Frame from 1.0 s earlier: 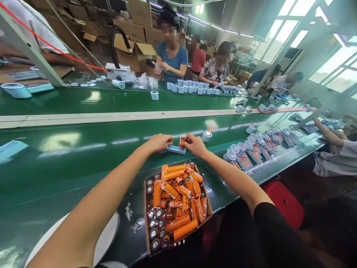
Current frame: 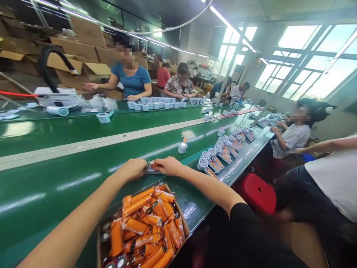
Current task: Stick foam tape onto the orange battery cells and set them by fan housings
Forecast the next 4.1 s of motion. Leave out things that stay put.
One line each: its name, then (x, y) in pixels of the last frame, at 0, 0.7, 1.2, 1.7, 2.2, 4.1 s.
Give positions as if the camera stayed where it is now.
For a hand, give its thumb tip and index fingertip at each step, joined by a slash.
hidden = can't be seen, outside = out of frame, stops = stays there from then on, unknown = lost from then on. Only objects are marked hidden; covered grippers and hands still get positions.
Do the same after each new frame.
light blue fan housing: (151, 168) (151, 171) (154, 170) (151, 166) (148, 168) outside
right hand: (152, 172)/(151, 167) (163, 175)/(158, 174) (167, 173)/(161, 174) (163, 168)/(158, 167) (157, 171)/(150, 172) (211, 187)/(210, 177)

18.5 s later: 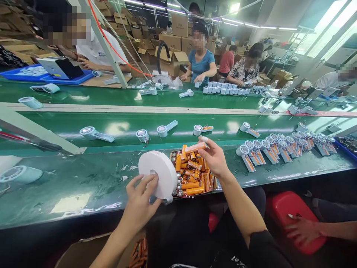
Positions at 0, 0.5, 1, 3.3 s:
white foam tape roll: (158, 175) (167, 177) (174, 166) (115, 182)
orange battery cell: (195, 147) (185, 160) (204, 152) (212, 121)
light blue fan housing: (166, 128) (166, 128) (166, 128) (186, 130)
left hand: (157, 189)/(159, 179) (161, 194)/(169, 180) (175, 182)/(179, 169) (185, 133)/(190, 130)
right hand: (197, 151)/(197, 140) (193, 173)/(187, 171) (202, 157)/(204, 146) (212, 121)/(218, 112)

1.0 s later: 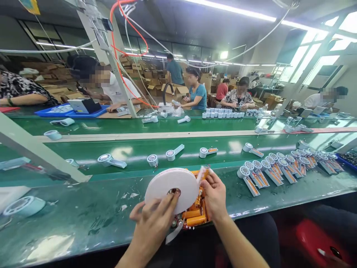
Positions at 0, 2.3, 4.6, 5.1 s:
white foam tape roll: (172, 191) (114, 214) (130, 214) (151, 223)
orange battery cell: (202, 176) (205, 146) (205, 156) (205, 156)
light blue fan housing: (174, 153) (186, 155) (200, 155) (200, 155)
left hand: (174, 210)/(178, 195) (185, 157)/(189, 154) (114, 253)/(122, 216) (146, 246)/(147, 230)
right hand: (200, 181)/(202, 170) (208, 146)/(213, 137) unknown

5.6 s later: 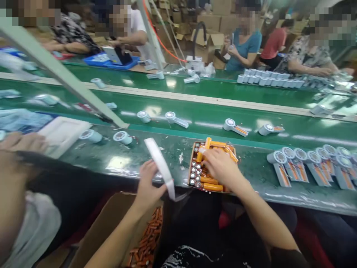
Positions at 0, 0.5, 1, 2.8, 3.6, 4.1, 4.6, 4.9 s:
white foam tape roll: (178, 170) (180, 163) (182, 168) (163, 161) (163, 161) (163, 161) (163, 161) (168, 164)
orange battery cell: hidden (205, 156) (206, 160) hidden (225, 127) (220, 133) (217, 116) (221, 118)
light blue fan housing: (176, 119) (176, 119) (176, 119) (198, 122) (210, 128) (217, 132) (214, 118) (215, 121)
right hand: (203, 164)/(199, 159) (208, 159)/(209, 158) (205, 165)/(206, 157) unknown

